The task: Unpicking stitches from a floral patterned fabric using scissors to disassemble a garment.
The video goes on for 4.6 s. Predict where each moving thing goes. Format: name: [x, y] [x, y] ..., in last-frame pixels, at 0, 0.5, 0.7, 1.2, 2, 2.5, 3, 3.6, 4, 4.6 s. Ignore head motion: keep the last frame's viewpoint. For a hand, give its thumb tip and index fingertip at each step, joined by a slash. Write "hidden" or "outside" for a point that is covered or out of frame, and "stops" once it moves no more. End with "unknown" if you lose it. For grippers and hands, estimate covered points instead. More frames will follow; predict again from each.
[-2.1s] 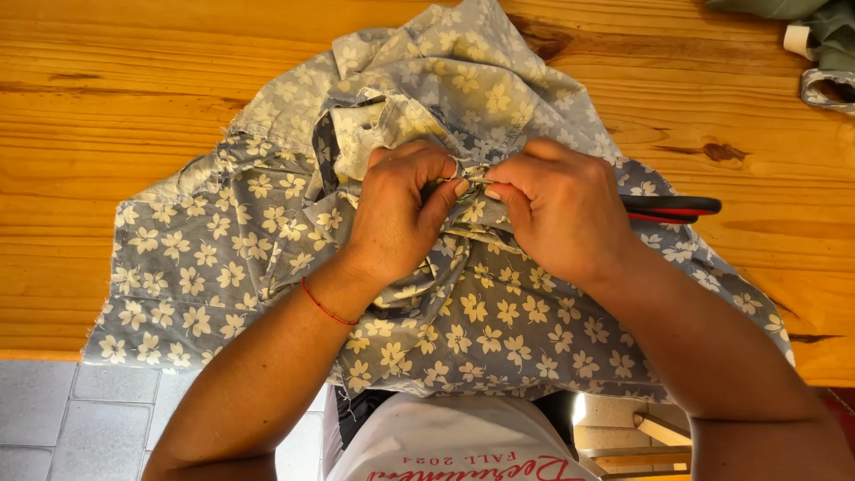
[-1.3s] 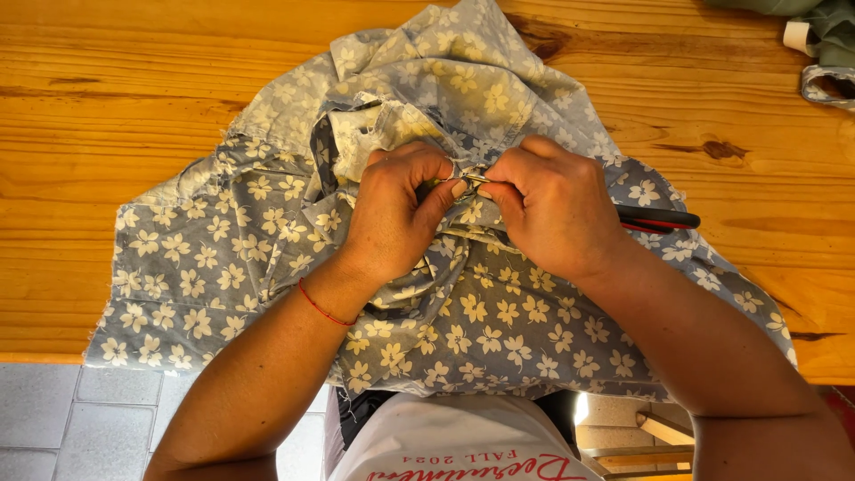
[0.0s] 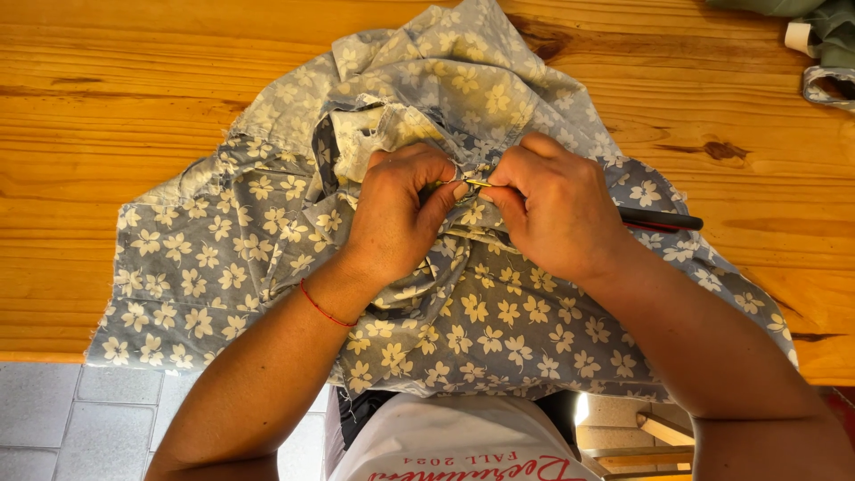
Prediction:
black and red scissors: [612, 211] [612, 213] [612, 212] [608, 201] [570, 191] [568, 188] [624, 196] [610, 208] stops
left hand: [468, 181]/[443, 199] [467, 183]/[445, 198] [470, 186]/[445, 199] [468, 184]/[450, 202] [483, 191]/[454, 191] [480, 188]/[464, 199] [462, 180]/[442, 199] [465, 181]/[445, 195] stops
right hand: [486, 186]/[508, 196] [485, 185]/[510, 192] [485, 188]/[506, 191] [500, 161]/[504, 151] [489, 174]/[483, 176] [493, 162]/[486, 167] [498, 177]/[491, 181] [489, 182]/[500, 187] [484, 184]/[502, 190] [479, 186]/[497, 186]

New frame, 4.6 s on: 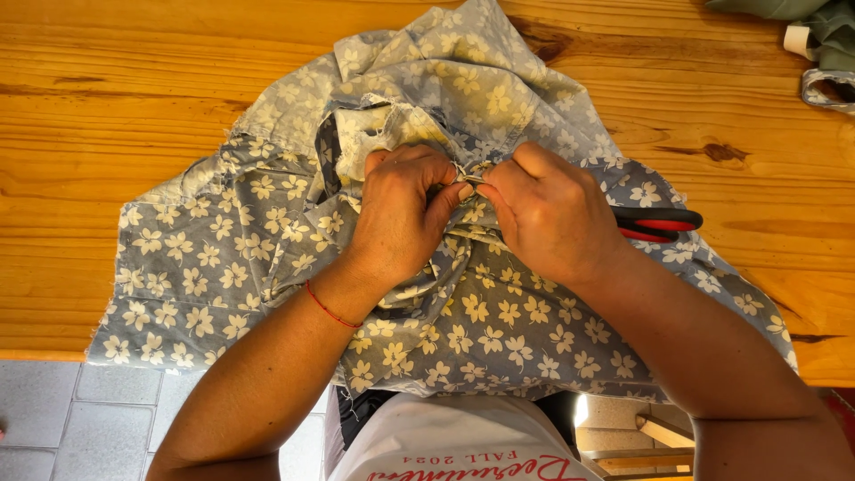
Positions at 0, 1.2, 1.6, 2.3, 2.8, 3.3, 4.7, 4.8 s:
black and red scissors: [608, 214] [573, 189] [579, 180] [569, 180] [624, 181] [606, 205] stops
left hand: [471, 185]/[446, 200] [473, 186]/[466, 196] [477, 198]/[463, 202] [478, 183]/[467, 191] [463, 177]/[450, 193] stops
right hand: [480, 186]/[498, 186] [489, 168]/[495, 172] [501, 151]/[506, 159] [500, 151]/[489, 155] [519, 162]/[485, 137] [493, 172]/[490, 176] [489, 176]/[497, 183] [489, 175]/[496, 183]

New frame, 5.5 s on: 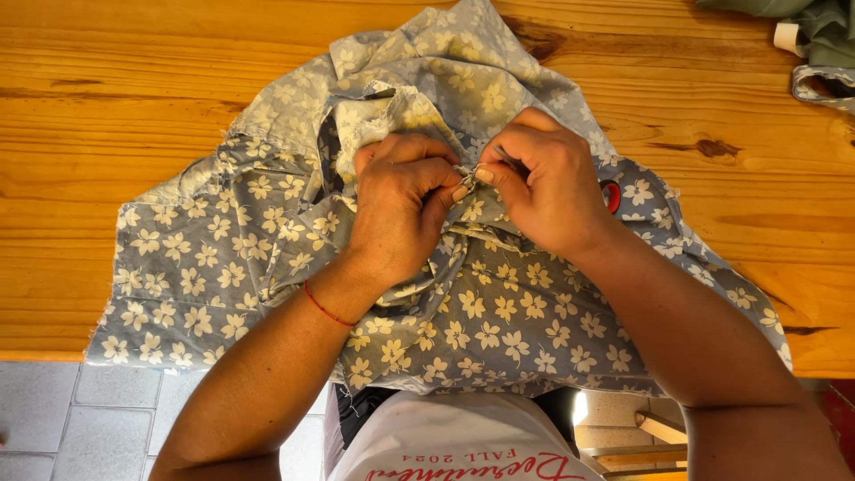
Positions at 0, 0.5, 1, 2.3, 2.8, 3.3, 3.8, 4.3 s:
black and red scissors: [566, 183] [563, 184] [586, 194] [589, 201] [588, 204] [585, 207] [590, 205] [593, 203]
left hand: [468, 180]/[459, 195] [475, 183]/[454, 177] [464, 182]/[455, 186] [456, 173]/[451, 178] [456, 173]/[450, 177] [457, 174]/[450, 180] [456, 184]/[449, 187] [455, 185]/[450, 189]
right hand: [483, 162]/[489, 172] [481, 169]/[485, 176] [494, 156]/[499, 114] [484, 168]/[486, 168] [483, 171]/[487, 171] [481, 170]/[482, 174] [474, 170]/[471, 171] [489, 170]/[474, 163]

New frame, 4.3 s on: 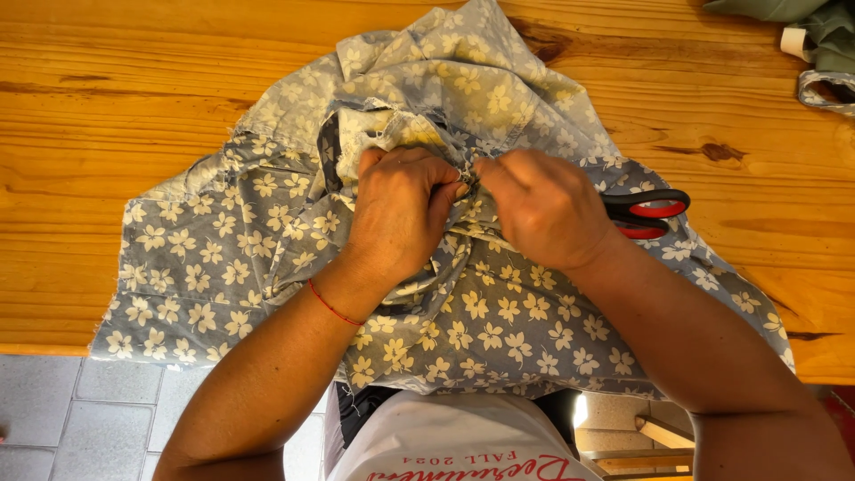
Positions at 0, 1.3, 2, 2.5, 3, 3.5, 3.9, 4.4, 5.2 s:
black and red scissors: [598, 204] [577, 191] [578, 192] [596, 174] [580, 175] [619, 180] [614, 188] [616, 201] [614, 206]
right hand: [495, 170]/[480, 163] [490, 162]/[494, 179] [491, 152]/[487, 162] [569, 116]/[528, 98] [578, 129]/[557, 123] [510, 174]/[511, 176] [507, 171]/[505, 179] [501, 172]/[500, 163] [504, 176]/[495, 164]

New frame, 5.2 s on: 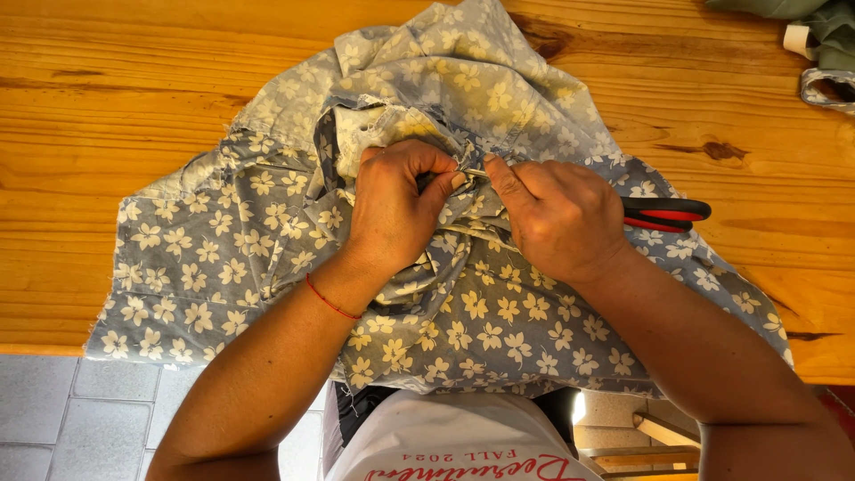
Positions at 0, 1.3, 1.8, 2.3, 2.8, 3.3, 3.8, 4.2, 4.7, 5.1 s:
black and red scissors: [616, 206] [619, 209] [618, 208] [626, 205] [578, 176] [563, 172] [578, 174] [629, 194] [613, 204] [621, 206]
left hand: [461, 170]/[455, 175] [463, 175]/[458, 181] [463, 180]/[460, 184] [462, 180]/[459, 185] [468, 181]/[463, 189] [483, 193]/[460, 182] [472, 185]/[464, 186] [463, 183]/[454, 187] stops
right hand: [505, 174]/[496, 162] [513, 168]/[495, 167] [508, 175]/[489, 160] [525, 171]/[498, 155] [481, 165]/[482, 168] [488, 168]/[492, 171] [490, 160]/[496, 155] [503, 172]/[508, 175] [493, 174]/[495, 166] [498, 169]/[494, 158]

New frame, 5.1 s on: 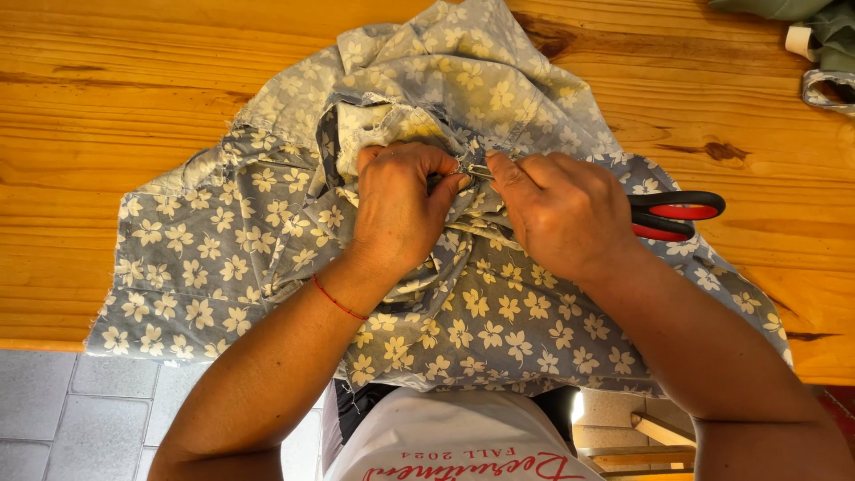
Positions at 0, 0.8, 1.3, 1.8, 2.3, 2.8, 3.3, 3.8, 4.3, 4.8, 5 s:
black and red scissors: [624, 206] [619, 208] [618, 208] [573, 183] [572, 176] [572, 180] [633, 189] [618, 198] stops
left hand: [464, 178]/[457, 181] [464, 178]/[459, 181] [464, 181]/[457, 184] [470, 184]/[465, 187] [477, 186]/[467, 189] [480, 178]/[475, 184] [469, 180]/[460, 186] stops
right hand: [502, 169]/[497, 157] [507, 170]/[492, 162] [506, 175]/[489, 164] [488, 174]/[480, 157] [496, 157]/[497, 170] [489, 160]/[488, 169] [493, 176]/[501, 170] [493, 183]/[519, 188] [499, 168]/[496, 168] [506, 170]/[492, 168] [506, 172]/[492, 169]

